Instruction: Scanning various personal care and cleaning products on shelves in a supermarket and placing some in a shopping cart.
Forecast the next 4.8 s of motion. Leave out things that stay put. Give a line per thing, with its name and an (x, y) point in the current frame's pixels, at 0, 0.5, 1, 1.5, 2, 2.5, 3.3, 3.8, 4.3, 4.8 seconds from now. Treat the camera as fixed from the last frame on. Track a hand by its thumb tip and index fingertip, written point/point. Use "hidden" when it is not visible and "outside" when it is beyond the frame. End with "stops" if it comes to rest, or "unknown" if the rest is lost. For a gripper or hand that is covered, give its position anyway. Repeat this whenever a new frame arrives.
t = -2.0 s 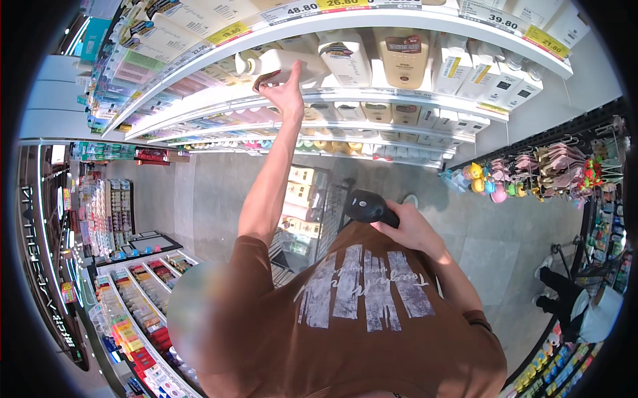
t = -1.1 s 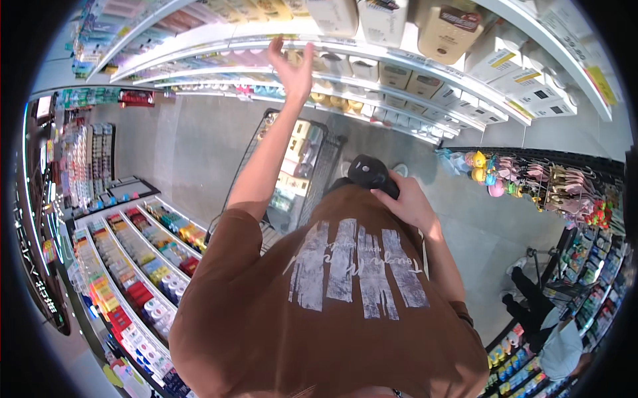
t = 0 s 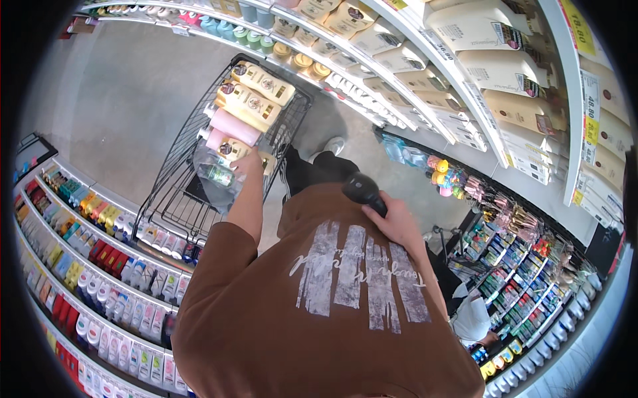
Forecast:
black barcode scanner: (363, 191) (353, 175) (397, 182) (423, 150) (423, 134) (415, 140) (403, 144) (400, 145) stops
cream bottle with gold cap: (246, 155) (229, 155) (368, 135) (403, 106) outside outside outside outside outside outside
left hand: (257, 146)/(233, 166) (232, 145)/(220, 147) (292, 108)/(332, 97) (343, 81)/(354, 74) outside (435, 4)/outside (417, 4)/outside outside outside outside
right hand: (367, 208)/(375, 198) (362, 194)/(368, 181) (411, 198)/(405, 180) (429, 170)/(419, 172) (422, 157)/(413, 154) (413, 161)/(404, 161) (403, 166)/(395, 162) (401, 168)/(393, 161) stops

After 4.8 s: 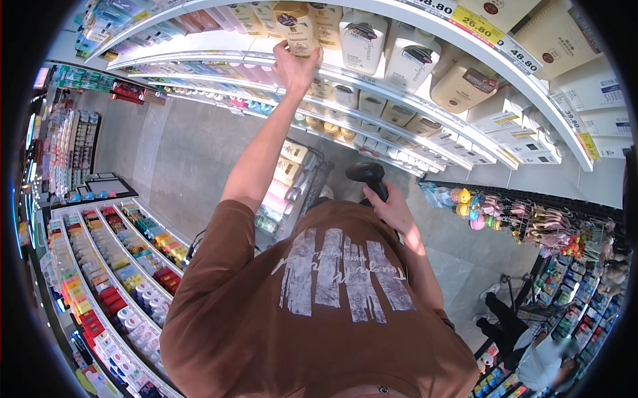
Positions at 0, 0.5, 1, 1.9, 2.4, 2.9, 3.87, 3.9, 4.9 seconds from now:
black barcode scanner: (368, 175) (366, 176) (360, 182) (350, 196) (348, 207) (342, 209) (339, 204) (339, 205) (340, 152)
cream bottle with gold cap: (296, 28) (313, 31) (317, 39) stops
left hand: (319, 51)/(288, 43) (332, 55)/(300, 46) (332, 60)/(299, 48) (285, 176)/(278, 180) (277, 171)/(267, 162) (275, 172)/(268, 162) (270, 173)/(265, 167) (270, 174)/(265, 168) (254, 195)/(248, 169)
right hand: (367, 193)/(371, 189) (367, 193)/(369, 188) (360, 194)/(364, 196) (348, 209)/(357, 214) (343, 219)/(355, 221) (339, 221)/(351, 220) (336, 217)/(349, 215) (336, 217)/(349, 215) (338, 168)/(343, 171)

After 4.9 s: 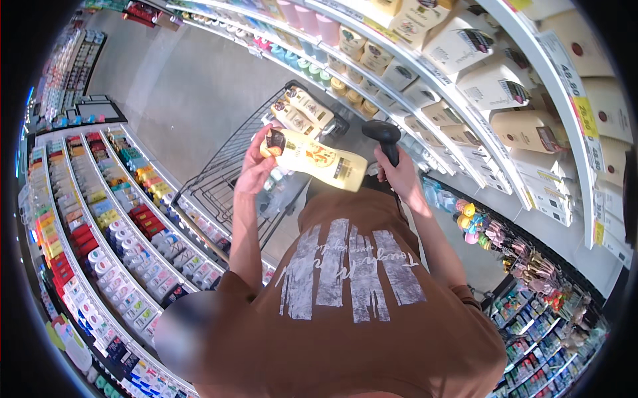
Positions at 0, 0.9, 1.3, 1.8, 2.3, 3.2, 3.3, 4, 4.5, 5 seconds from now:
black barcode scanner: (383, 136) (425, 145) (421, 160) (403, 172) (414, 166) (416, 167) (415, 168) (397, 184) (385, 185) (412, 153)
yellow bottle with gold cap: (314, 159) (361, 157) (352, 130) (347, 116) (347, 41) outside stops
cream bottle with gold cap: (295, 119) (295, 119) (295, 119) (295, 119) (295, 119) (295, 119) (295, 119) (295, 119) (296, 124) (287, 102)
left hand: (276, 158)/(273, 125) (348, 112)/(379, 114) (324, 91)/(358, 90) (316, 78)/(354, 73) (334, 28)/(319, 12) (390, 1)/outside (390, 6)/outside (297, 113)/(283, 119) (302, 121)/(298, 126) (274, 106)/(294, 97)
right hand: (377, 153)/(379, 156) (416, 160)/(412, 158) (416, 179)/(411, 178) (404, 196)/(400, 194) (410, 187)/(409, 187) (411, 184)/(411, 186) (410, 185)/(410, 185) (395, 198)/(398, 202) (382, 199)/(384, 200) (409, 170)/(407, 165)

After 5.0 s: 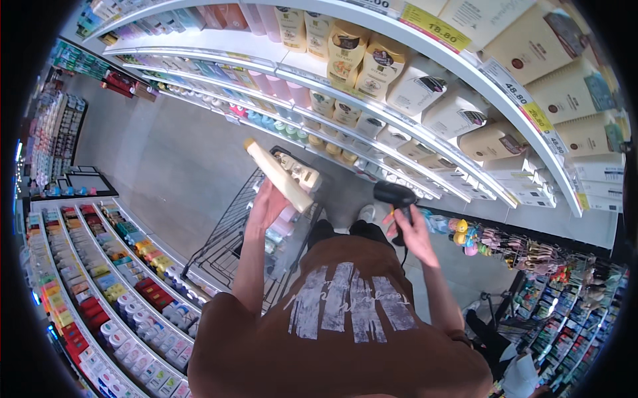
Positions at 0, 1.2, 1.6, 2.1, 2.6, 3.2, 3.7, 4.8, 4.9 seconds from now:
black barcode scanner: (396, 196) (402, 212) (413, 210) (412, 214) (415, 215) (399, 215) (394, 229) (363, 196) (357, 199)
cream bottle with gold cap: (279, 175) (348, 167) (309, 126) (289, 40) (307, 44) stops
cream bottle with gold cap: (298, 170) (298, 170) (298, 170) (298, 170) (298, 170) (298, 170) (298, 172) (283, 164) (285, 163)
left hand: (267, 179)/(282, 166) (309, 156)/(343, 141) (299, 118)/(297, 103) (306, 47)/(272, 30) (317, 54)/(288, 30) (288, 122)/(268, 117) (302, 171)/(281, 183) (260, 160)/(290, 150) (265, 159)/(296, 148)
right hand: (396, 212)/(393, 207) (408, 235)/(406, 225) (412, 229)/(411, 228) (410, 230)/(408, 229) (411, 230)/(410, 231) (397, 229)/(401, 233) (392, 242)/(399, 246) (363, 211)/(364, 203) (359, 214)/(359, 205)

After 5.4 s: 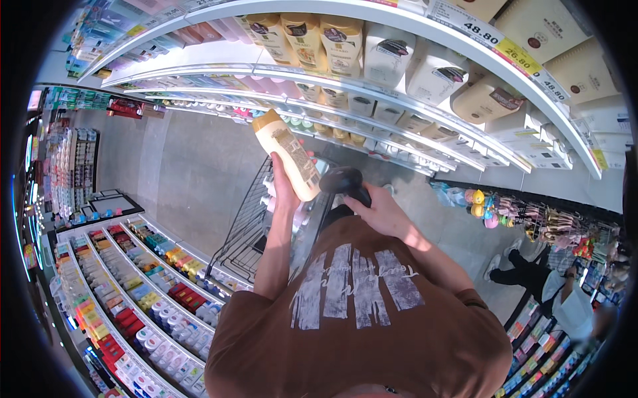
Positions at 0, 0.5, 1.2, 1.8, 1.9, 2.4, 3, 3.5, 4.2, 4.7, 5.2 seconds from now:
black barcode scanner: (345, 183) (360, 184) (375, 195) (367, 206) (366, 205) (360, 209) (341, 206) (334, 203) (336, 203) (337, 207) (321, 203)
cream bottle with gold cap: (287, 155) (219, 74) (245, 39) hidden hidden hidden hidden hidden (269, 27) stops
black wire shopping cart: (264, 224) (264, 224) (264, 224) (264, 224) (264, 224) (275, 227) (278, 235) (261, 228) (239, 213) (227, 210) (209, 208)
left hand: (269, 153)/(297, 140) (239, 74)/(221, 68) (263, 42)/(240, 33) (258, 51)/(233, 50) (246, 80)/(229, 80) (321, 222)/(315, 222) (324, 252)/(318, 246) (307, 244)/(304, 240) (285, 232)/(284, 230) (272, 221)/(272, 221) (251, 209)/(253, 212)
right hand: (348, 199)/(350, 190) (363, 200)/(366, 193) (374, 211)/(379, 207) (368, 221)/(374, 215) (366, 220)/(373, 213) (361, 222)/(371, 215) (342, 215)/(354, 213) (334, 213)/(347, 211) (337, 212)/(351, 210) (338, 217)/(352, 214) (323, 213)/(336, 208)

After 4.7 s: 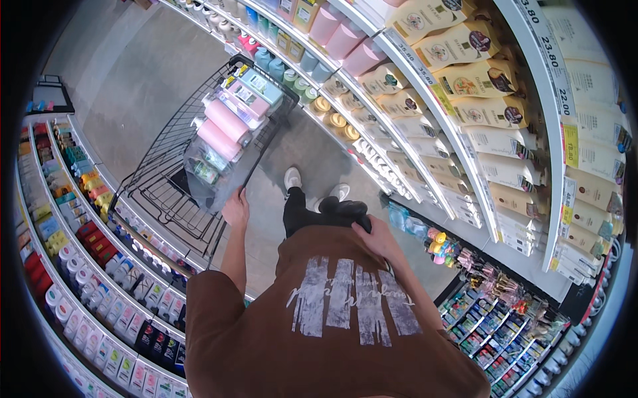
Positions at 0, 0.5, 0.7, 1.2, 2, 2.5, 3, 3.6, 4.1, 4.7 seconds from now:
black barcode scanner: (352, 212) (338, 202) (335, 200) (305, 171) (265, 83) (251, 68) (242, 75) (240, 77) (234, 24) (295, 26)
black wire shopping cart: (204, 162) (184, 151) (173, 143) (162, 119) (148, 88) (140, 93) (147, 84) stops
pink pump bottle: (218, 140) (218, 140) (218, 140) (218, 140) (218, 140) (218, 140) (150, 58) (131, 37) hidden hidden
left hand: (243, 189)/(240, 188) (224, 166)/(220, 168) (216, 157)/(212, 160) (198, 138)/(195, 143) (174, 115)/(173, 124) (170, 112)/(167, 118) (177, 82)/(164, 98) (154, 78)/(154, 85) (138, 2)/outside outside
right hand: (355, 225)/(362, 224) (342, 216)/(351, 212) (337, 213)/(347, 208) (308, 180)/(319, 176) (264, 88)/(278, 85) (248, 74)/(260, 76) (233, 81)/(247, 87) (233, 82)/(247, 90) (227, 33)/(238, 39) (284, 37)/(288, 42)

